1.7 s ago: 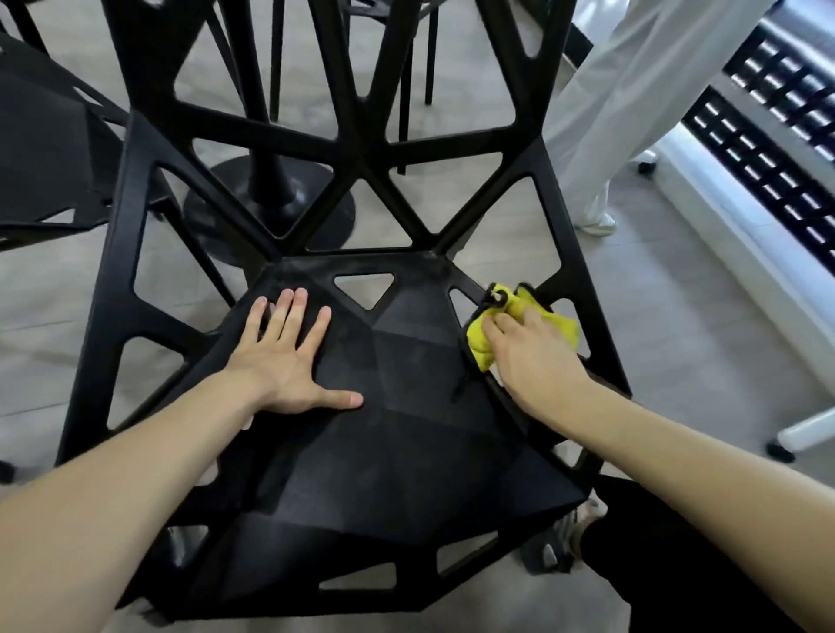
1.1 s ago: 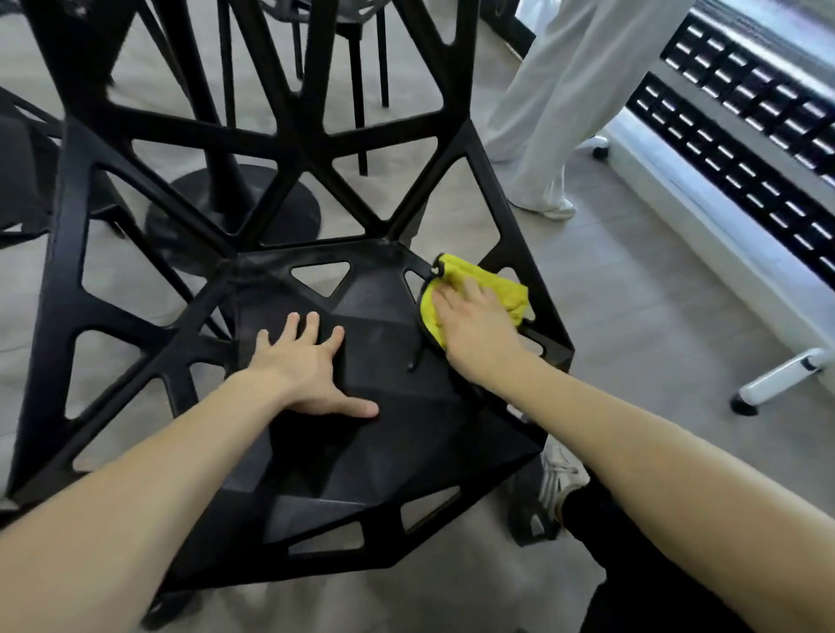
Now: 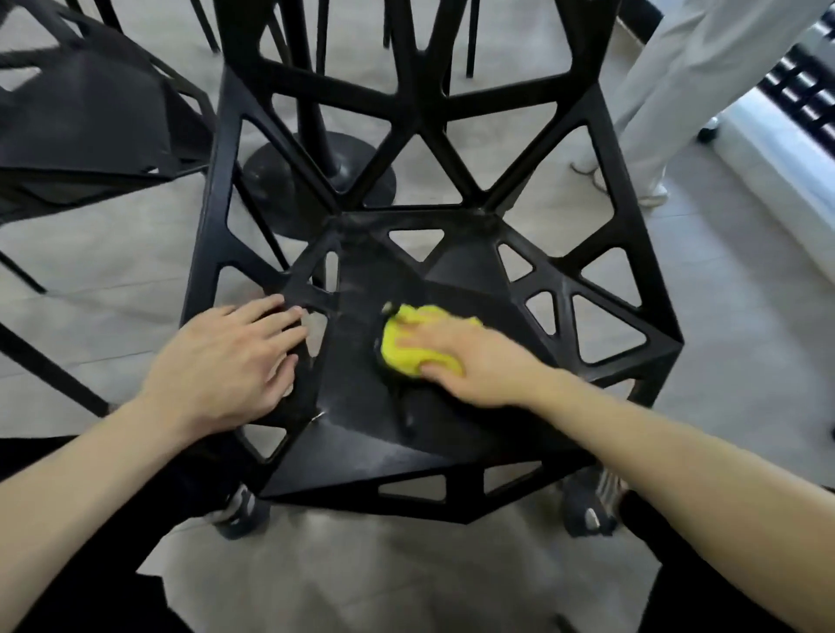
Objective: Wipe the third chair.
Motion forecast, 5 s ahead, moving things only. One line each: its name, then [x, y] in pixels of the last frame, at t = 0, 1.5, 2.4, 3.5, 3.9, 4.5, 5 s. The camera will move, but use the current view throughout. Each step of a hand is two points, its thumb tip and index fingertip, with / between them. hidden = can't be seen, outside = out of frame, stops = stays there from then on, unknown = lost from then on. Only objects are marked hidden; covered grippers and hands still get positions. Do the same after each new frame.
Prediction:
yellow cleaning cloth: [417, 339] [369, 234] [588, 369] [299, 265] [289, 291] [204, 180] [236, 89]
black lattice chair: [417, 268] [433, 272] [420, 265] [423, 253] [424, 258] [418, 236] [434, 226]
left hand: [294, 354]/[298, 327] [274, 351]/[278, 337] [264, 329]/[265, 319] [211, 232]/[198, 239] [210, 236]/[200, 245] [203, 283]/[221, 253] [201, 278]/[221, 246]
right hand: [422, 365]/[395, 338] [354, 264]/[358, 226] [560, 398]/[572, 361] [296, 290]/[302, 271] [276, 314]/[275, 296] [194, 162]/[186, 139] [227, 68]/[228, 52]

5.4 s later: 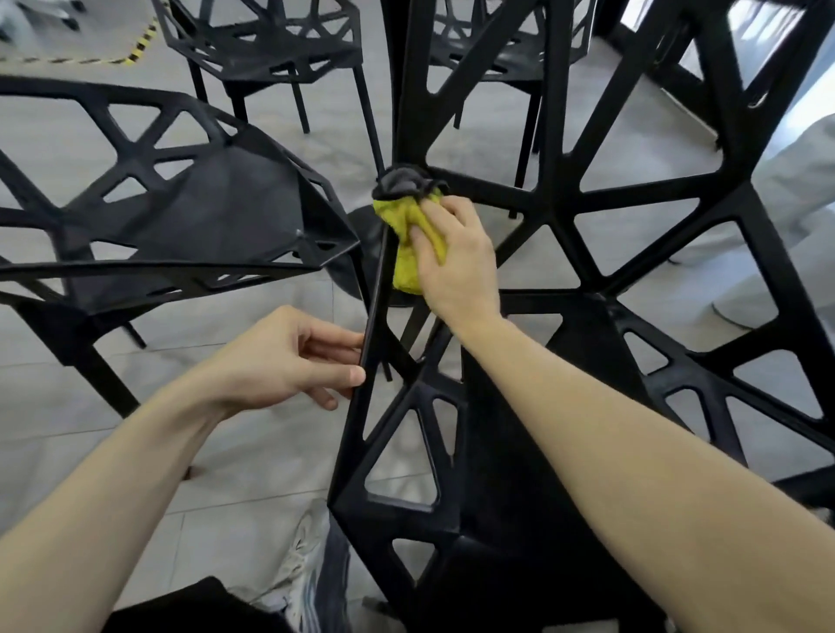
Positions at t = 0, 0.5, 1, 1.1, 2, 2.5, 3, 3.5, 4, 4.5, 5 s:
yellow cleaning cloth: [406, 219] [367, 351] [435, 350] [392, 353] [423, 453] [371, 473] [335, 535] [351, 590] [458, 545] outside [609, 316]
black lattice chair: [555, 320] [546, 340] [572, 352] [556, 349] [541, 372] [532, 381] [531, 388] [554, 398] [590, 380] [622, 441] [612, 411]
left hand: [357, 378]/[375, 348] [352, 393]/[347, 398] [347, 431]/[359, 417] [343, 430]/[356, 414] [355, 335]/[362, 348] [358, 343]/[352, 348] [361, 340]/[360, 351] [369, 325]/[374, 353] [374, 350]/[380, 350] [362, 418]/[370, 402] [359, 29]/[421, 94]
right hand: [421, 224]/[420, 203] [364, 382]/[351, 346] [445, 342]/[439, 313] [388, 362]/[383, 321] [448, 456]/[421, 420] [386, 501]/[364, 461] [381, 546]/[334, 511] outside/[346, 604] [489, 576]/[452, 526] outside/[458, 597] [620, 304]/[602, 273]

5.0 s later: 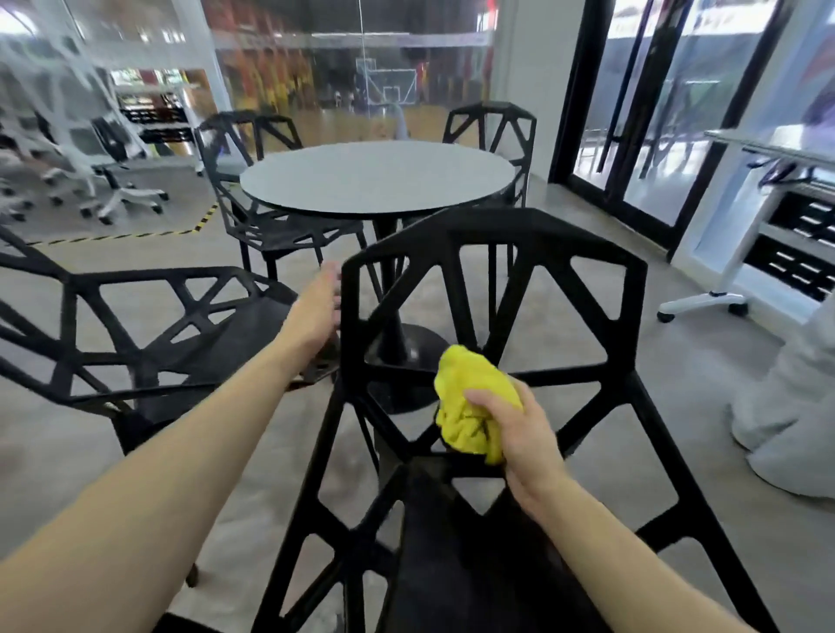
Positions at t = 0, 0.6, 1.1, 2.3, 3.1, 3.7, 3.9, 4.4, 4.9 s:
yellow cleaning cloth: [470, 402] [369, 242] [445, 215] [439, 191] [470, 406] [414, 444] [427, 427] [441, 456] [424, 458]
black lattice chair: [476, 463] [470, 412] [478, 417] [473, 431] [474, 452] [486, 493] stops
left hand: [327, 262]/[362, 285] [355, 254]/[361, 277] [356, 243]/[361, 274] [369, 245]/[359, 271] [378, 269]/[365, 264] [384, 427]/[392, 403] [382, 430]/[402, 398] [414, 412]/[419, 418] [418, 429]/[421, 400]
right hand: [460, 394]/[474, 376] [366, 256]/[360, 218] [419, 262]/[416, 211] [437, 202]/[451, 174] [457, 391]/[473, 383] [417, 453]/[437, 441] [462, 388]/[463, 378] [467, 411]/[476, 433] [410, 451]/[439, 436]

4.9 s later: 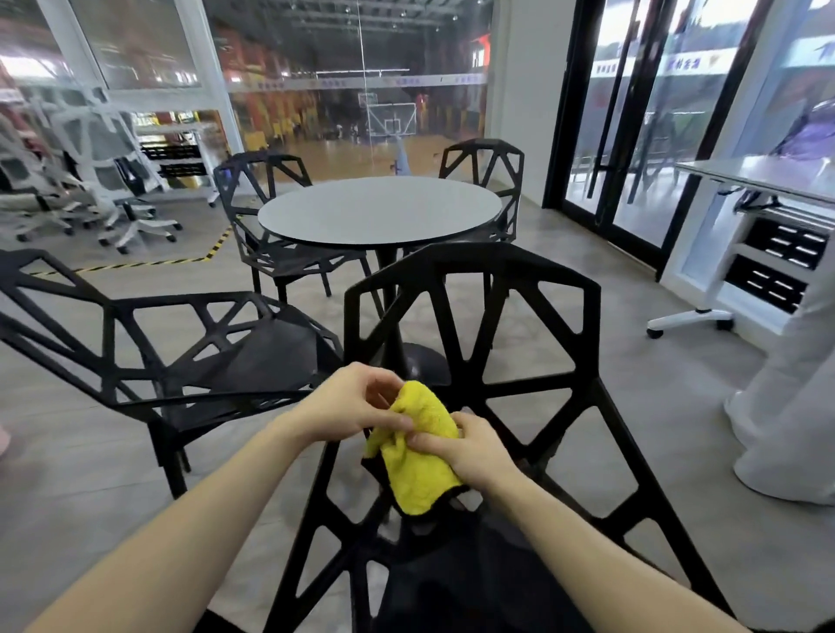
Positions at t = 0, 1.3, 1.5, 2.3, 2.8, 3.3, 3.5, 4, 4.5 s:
yellow cleaning cloth: [417, 448] [376, 346] [418, 262] [375, 353] [408, 394] [441, 280] [479, 396] [481, 376] [593, 287]
black lattice chair: [476, 496] [485, 450] [480, 463] [483, 465] [487, 468] [463, 446] [462, 443] [459, 421] [474, 414]
left hand: [412, 422]/[415, 399] [338, 393]/[358, 384] [340, 393]/[358, 384] [341, 390]/[351, 384] [338, 392]/[352, 387] [365, 298]/[356, 280] [429, 265]/[427, 246] [446, 252]/[444, 251] [449, 256]/[440, 258]
right hand: [406, 442]/[432, 431] [377, 361]/[365, 325] [438, 272]/[439, 235] [377, 377]/[371, 343] [423, 413]/[407, 379] [454, 313]/[436, 277] [491, 411]/[473, 383] [484, 390]/[480, 348] [607, 310]/[606, 266]

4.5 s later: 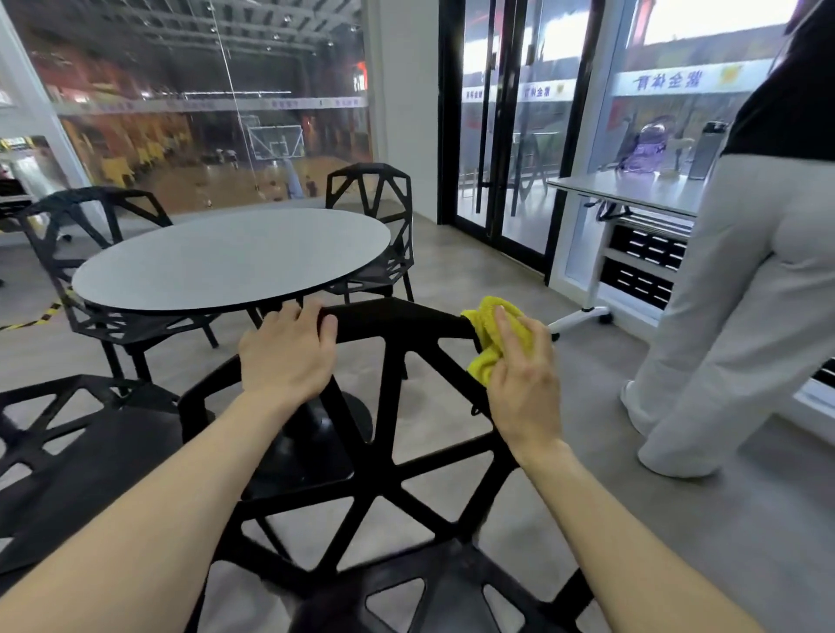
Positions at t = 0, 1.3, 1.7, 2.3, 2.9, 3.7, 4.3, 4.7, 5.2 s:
yellow cleaning cloth: [493, 334] [499, 421] [383, 496] [370, 485] [453, 532] [454, 619] [477, 523] [495, 460] [564, 286]
black lattice chair: [385, 502] [392, 533] [403, 538] [382, 573] [394, 577] [397, 589] [435, 496] [458, 428] [475, 376]
left hand: [326, 317]/[317, 318] [371, 327]/[349, 298] [368, 351]/[356, 293] [254, 543]/[282, 478] [285, 533]/[303, 478] outside/[177, 589] [285, 492]/[280, 497] [351, 408]/[331, 395] [395, 392]/[401, 396]
right hand: [511, 358]/[503, 309] [513, 439]/[501, 394] [385, 503]/[400, 456] [379, 514]/[367, 470] [473, 564]/[459, 499] outside/[436, 626] [481, 558]/[466, 518] [514, 470]/[489, 452] [572, 278]/[567, 257]

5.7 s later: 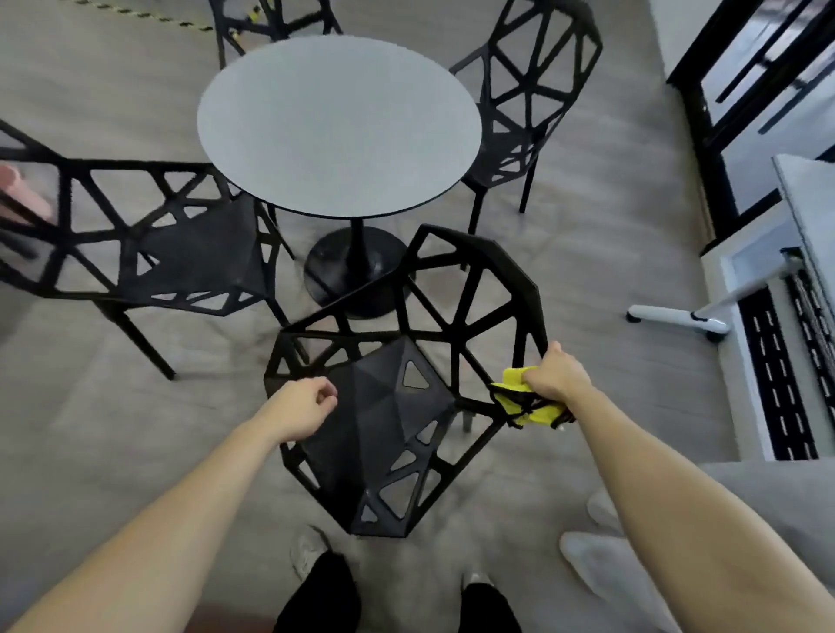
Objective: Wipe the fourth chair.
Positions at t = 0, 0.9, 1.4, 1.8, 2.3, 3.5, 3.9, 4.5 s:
yellow cleaning cloth: [524, 398] [524, 530] [510, 531] [589, 577] [535, 409] [598, 122] [582, 72] [544, 41]
black lattice chair: [411, 372] [360, 520] [360, 577] [431, 514] [438, 341] [507, 156] [507, 156] hidden
black lattice chair: [519, 111] [519, 111] [519, 111] [519, 111] [519, 111] [519, 111] [519, 111] [508, 95]
left hand: [333, 396]/[335, 393] [449, 602]/[439, 597] outside outside [375, 431]/[386, 425] [580, 110]/[577, 114] [576, 64]/[573, 62] [541, 39]/[538, 37]
right hand: [523, 377]/[549, 360] [540, 530]/[492, 469] [505, 531]/[474, 488] [587, 569]/[576, 539] [542, 390]/[536, 376] [609, 124]/[606, 124] [591, 59]/[603, 64] [592, 42]/[600, 49]

